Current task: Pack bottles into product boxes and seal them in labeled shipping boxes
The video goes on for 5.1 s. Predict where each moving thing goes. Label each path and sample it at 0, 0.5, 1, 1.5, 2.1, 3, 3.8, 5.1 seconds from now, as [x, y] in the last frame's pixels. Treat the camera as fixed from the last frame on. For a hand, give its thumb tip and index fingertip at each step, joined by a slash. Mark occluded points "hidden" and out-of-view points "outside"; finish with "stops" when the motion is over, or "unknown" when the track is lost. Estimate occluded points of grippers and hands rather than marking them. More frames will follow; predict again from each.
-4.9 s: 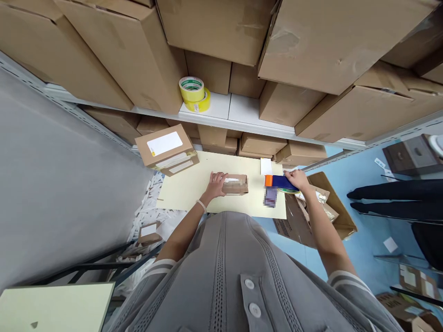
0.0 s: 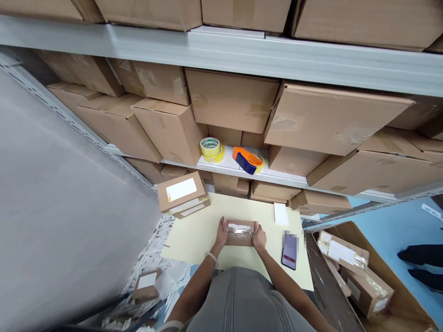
left hand: [226, 219]/[225, 217] [221, 211]/[226, 212] [220, 226]/[226, 232] [221, 228]/[225, 234] [221, 228]/[225, 233] [224, 224]/[226, 234] [223, 226]/[227, 227] unknown
right hand: [257, 223]/[254, 227] [262, 219]/[256, 217] [260, 231]/[257, 231] [256, 233]/[255, 234] [255, 233]/[255, 234] [258, 227]/[254, 234] [259, 231]/[255, 235] [261, 225]/[254, 234]

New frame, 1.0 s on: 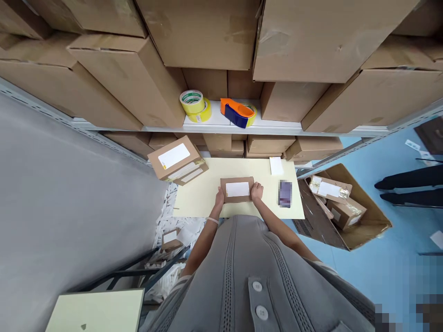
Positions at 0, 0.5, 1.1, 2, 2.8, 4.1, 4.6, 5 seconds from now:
small cardboard shipping box: [237, 189] [237, 189] [237, 189] [239, 186] [239, 185] [238, 185] [237, 183] [236, 177]
right hand: [257, 182]/[254, 183] [253, 184]/[253, 185] [253, 184]/[253, 186] [255, 179]/[251, 186] [256, 182]/[253, 186] [258, 176]/[251, 185] [248, 182]/[250, 185] [244, 180]/[249, 180]

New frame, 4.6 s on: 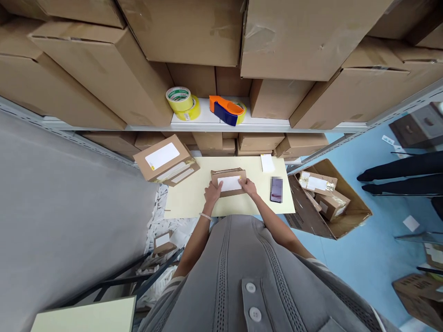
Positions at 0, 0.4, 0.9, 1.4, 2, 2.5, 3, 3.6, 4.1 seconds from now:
left hand: [221, 182]/[213, 182] [222, 180]/[213, 179] [222, 177]/[213, 177] [222, 177]/[213, 177] [223, 182]/[214, 182] [223, 183]/[214, 181] [228, 180]/[218, 171] [270, 172]/[271, 165] [268, 171]/[269, 167]
right hand: [240, 180]/[242, 183] [236, 179]/[242, 178] [236, 176]/[241, 176] [236, 177]/[241, 177] [237, 183]/[243, 184] [237, 183]/[242, 184] [243, 182]/[245, 181] [269, 201]/[266, 200] [265, 198]/[261, 197]

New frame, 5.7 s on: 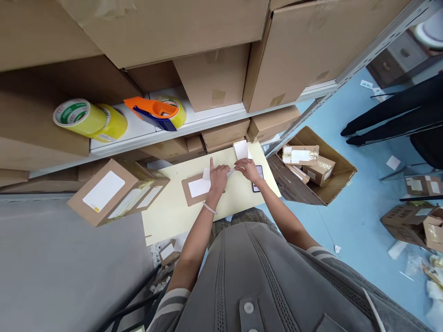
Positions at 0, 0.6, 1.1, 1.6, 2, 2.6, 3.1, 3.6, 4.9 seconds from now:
white shipping label with yellow mark: [213, 172] [201, 175] [190, 197] [173, 224] [167, 237] [169, 239] [170, 239] [154, 242] outside
folded strip of white labels: [242, 152] [241, 155] [242, 166] stops
left hand: [226, 170]/[230, 174] [204, 170]/[210, 172] [200, 208]/[208, 201] [181, 232]/[190, 224] [171, 240]/[180, 231] [171, 241]/[181, 232] [171, 238]/[180, 231] [149, 248]/[158, 243] outside
right hand: [235, 168]/[233, 170] [236, 166]/[234, 162] [208, 207]/[202, 196] [184, 235]/[187, 224] [175, 245]/[180, 232] [174, 246]/[179, 237] [172, 241]/[178, 235] [153, 248]/[160, 245] outside/[57, 330]

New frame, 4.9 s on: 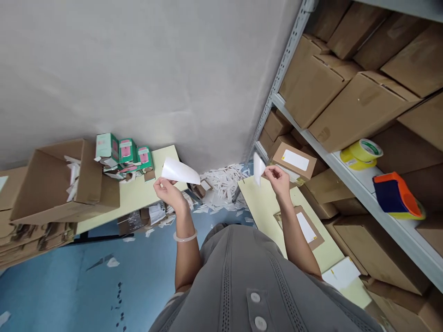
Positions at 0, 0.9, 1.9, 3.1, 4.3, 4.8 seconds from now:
white shipping label with yellow mark: [180, 172] [183, 173] [319, 187] [332, 225] [304, 226] [305, 226]
left hand: [162, 178]/[165, 179] [165, 177]/[167, 179] [313, 201]/[312, 191] [319, 213]/[315, 214] [296, 215]/[295, 216] [297, 215]/[294, 214]
right hand: [265, 170]/[264, 173] [241, 169]/[244, 159] [321, 197]/[314, 197] [341, 242]/[337, 244] [310, 239]/[308, 240] [309, 238]/[308, 244]

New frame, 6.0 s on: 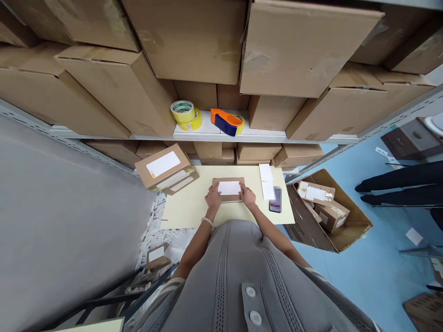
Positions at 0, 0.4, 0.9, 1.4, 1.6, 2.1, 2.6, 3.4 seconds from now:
small cardboard shipping box: [228, 189] [228, 189] [205, 166] [149, 159] [147, 157] [147, 158] [151, 159] [151, 159]
white shipping label with yellow mark: [229, 188] [228, 188] [204, 165] [147, 158] [146, 156] [145, 157] [150, 158] [150, 158]
left hand: [219, 193]/[218, 184] [217, 196]/[217, 184] [193, 180]/[180, 164] [138, 172]/[117, 162] [134, 169]/[114, 162] [131, 169]/[111, 166] [106, 218]/[70, 214] outside
right hand: [240, 193]/[240, 184] [239, 192]/[240, 181] [221, 167]/[223, 152] [165, 155]/[164, 144] [162, 151]/[162, 144] [167, 151]/[162, 142] [189, 174]/[183, 160] [148, 285]/[126, 274]

